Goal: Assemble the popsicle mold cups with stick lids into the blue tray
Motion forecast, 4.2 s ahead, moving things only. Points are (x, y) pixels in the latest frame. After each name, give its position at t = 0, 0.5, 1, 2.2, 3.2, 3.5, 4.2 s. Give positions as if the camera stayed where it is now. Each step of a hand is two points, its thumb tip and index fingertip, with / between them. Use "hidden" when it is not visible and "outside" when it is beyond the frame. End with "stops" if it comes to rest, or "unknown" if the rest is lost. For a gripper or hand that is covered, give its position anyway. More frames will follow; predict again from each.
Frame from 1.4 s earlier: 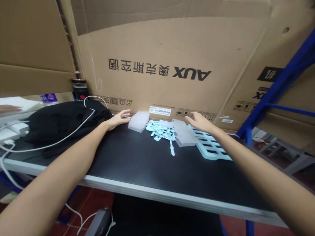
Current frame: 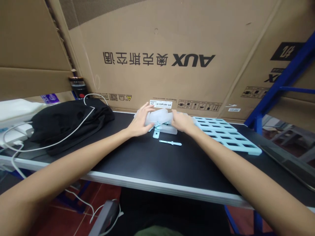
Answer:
light blue slotted lid: hidden hidden hidden hidden (166, 124) (164, 128) (162, 131)
light blue popsicle stick: (171, 142) (173, 142) (171, 135) (171, 135) (171, 135) (170, 135) (169, 136)
bunch of translucent mold cups: (165, 121) (175, 121) (173, 121) (174, 125) (186, 118) stops
left hand: (154, 125)/(156, 110) (166, 141)/(164, 139) (165, 131)/(164, 129) (155, 132)/(160, 121) (166, 132)/(161, 110) (168, 138)/(167, 127) (164, 136)/(164, 131)
right hand: (174, 119)/(173, 114) (171, 113)/(182, 106) (171, 110)/(178, 110) (161, 120)/(163, 120) (169, 123)/(173, 126) (164, 131)/(169, 134) (176, 139)/(172, 139)

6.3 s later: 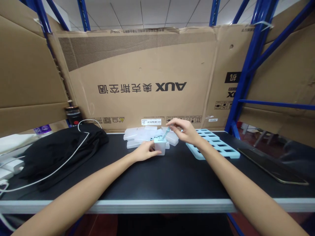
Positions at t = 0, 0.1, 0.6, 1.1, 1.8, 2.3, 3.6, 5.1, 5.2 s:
translucent popsicle mold cup: (159, 148) (159, 148) (168, 132) (186, 127) (189, 127) stops
translucent popsicle mold cup: hidden hidden hidden hidden hidden hidden (148, 132) (149, 144) (150, 145)
light blue slotted lid: (159, 140) (159, 140) (172, 124) (188, 121) stops
light blue popsicle stick: (166, 132) (163, 133) (174, 120) (189, 119) stops
left hand: (161, 152)/(159, 148) (161, 152)/(158, 149) (160, 147)/(160, 144) (157, 145)/(157, 151) (157, 147)/(157, 152) (155, 147)/(157, 142) (145, 128)/(141, 123) (150, 148)/(154, 137) (151, 150)/(155, 138)
right hand: (171, 126)/(167, 126) (168, 130)/(163, 130) (173, 127)/(169, 123) (190, 123)/(186, 120) (187, 132)/(189, 121) (185, 125)/(184, 123) (172, 140)/(173, 138) (161, 147)/(162, 149) (161, 147)/(162, 148)

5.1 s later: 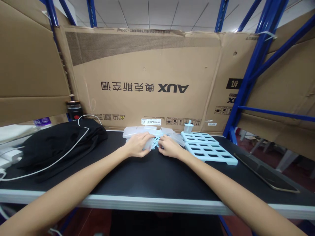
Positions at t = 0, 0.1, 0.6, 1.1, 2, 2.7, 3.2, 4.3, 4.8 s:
translucent popsicle mold cup: (148, 144) (148, 144) (152, 150) (150, 145) (151, 149) (158, 152) (159, 151) (161, 150) (165, 144)
light blue slotted lid: (156, 142) (156, 142) (162, 140) (154, 143) (157, 148) (159, 144) (160, 143) (161, 143) (167, 136)
light blue popsicle stick: hidden hidden hidden hidden (161, 146) (165, 136) (161, 135) (162, 138) (169, 132)
left hand: (149, 147)/(154, 137) (150, 149)/(154, 138) (158, 155)/(158, 142) (157, 153)/(156, 135) (157, 157)/(157, 147) (157, 150)/(156, 142) (160, 155)/(159, 146) (161, 155)/(162, 149) (160, 152)/(157, 150)
right hand: (159, 148)/(161, 149) (160, 148)/(161, 148) (165, 142)/(162, 137) (154, 145)/(158, 143) (164, 150)/(162, 146) (170, 134)/(166, 134) (165, 138)/(162, 128) (168, 136)/(168, 125) (167, 140)/(170, 136)

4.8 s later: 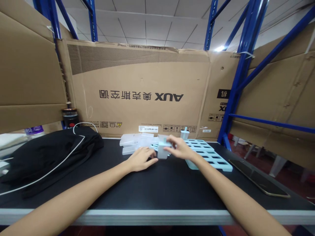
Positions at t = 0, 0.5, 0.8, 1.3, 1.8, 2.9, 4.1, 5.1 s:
translucent popsicle mold cup: (163, 151) (204, 134) (194, 135) (193, 135) hidden (192, 136) stops
light blue slotted lid: (165, 144) (210, 129) (194, 129) (194, 129) hidden (193, 132) stops
light blue popsicle stick: (166, 139) (213, 126) (195, 126) (194, 126) hidden (194, 129) stops
left hand: (158, 159)/(155, 158) (155, 158)/(153, 160) (155, 158)/(152, 160) (155, 157)/(152, 160) (154, 157)/(152, 160) (154, 158)/(151, 160) (142, 148)/(144, 143) (152, 158)/(154, 145)
right hand: (165, 147)/(168, 143) (210, 132)/(211, 129) (197, 131)/(196, 129) (196, 132)/(195, 128) unknown

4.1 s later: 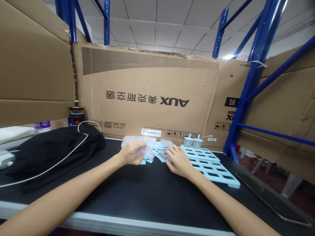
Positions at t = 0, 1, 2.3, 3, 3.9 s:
translucent popsicle mold cup: (146, 154) (149, 159) stops
light blue slotted lid: hidden (157, 155) (156, 157) (153, 158) (152, 160)
left hand: (143, 153)/(145, 148) (152, 165)/(155, 151) (154, 163)/(155, 155) (156, 164)/(154, 156) (154, 165)/(154, 157)
right hand: (166, 158)/(165, 158) (158, 156)/(158, 160) (152, 156)/(156, 153) (160, 159)/(161, 159) (165, 163)/(162, 160)

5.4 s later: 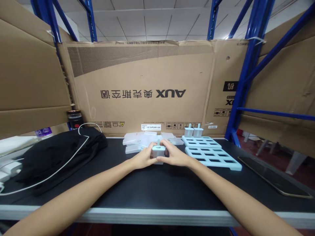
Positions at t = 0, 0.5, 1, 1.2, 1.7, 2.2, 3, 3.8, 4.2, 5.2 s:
translucent popsicle mold cup: (158, 156) (188, 128) (208, 133) (206, 133) (205, 133) (205, 132) (203, 134) stops
translucent popsicle mold cup: hidden hidden hidden hidden hidden hidden (150, 150) (150, 140) (145, 143) (150, 148)
light blue slotted lid: (158, 148) (192, 120) (208, 127) (206, 127) (206, 129) (206, 128) (204, 130) stops
light blue slotted lid: hidden hidden hidden hidden hidden hidden hidden hidden (146, 157) (157, 142)
light blue popsicle stick: (158, 143) (195, 116) (208, 124) (206, 124) (207, 125) stops
left hand: (161, 160)/(159, 149) (160, 156)/(161, 142) (159, 157)/(162, 149) (159, 157)/(162, 151) (159, 159)/(162, 154) (158, 159)/(161, 157) (154, 156)/(156, 148) (147, 147)/(147, 142) (150, 146)/(147, 135) (156, 155)/(152, 139)
right hand: (159, 157)/(157, 146) (192, 125)/(192, 122) (211, 129)/(210, 127) (210, 130)/(208, 127) (202, 135)/(209, 127) (207, 138)/(210, 129) (168, 149)/(170, 146) (174, 144)/(170, 138) (152, 161)/(147, 155) (160, 144)/(163, 142)

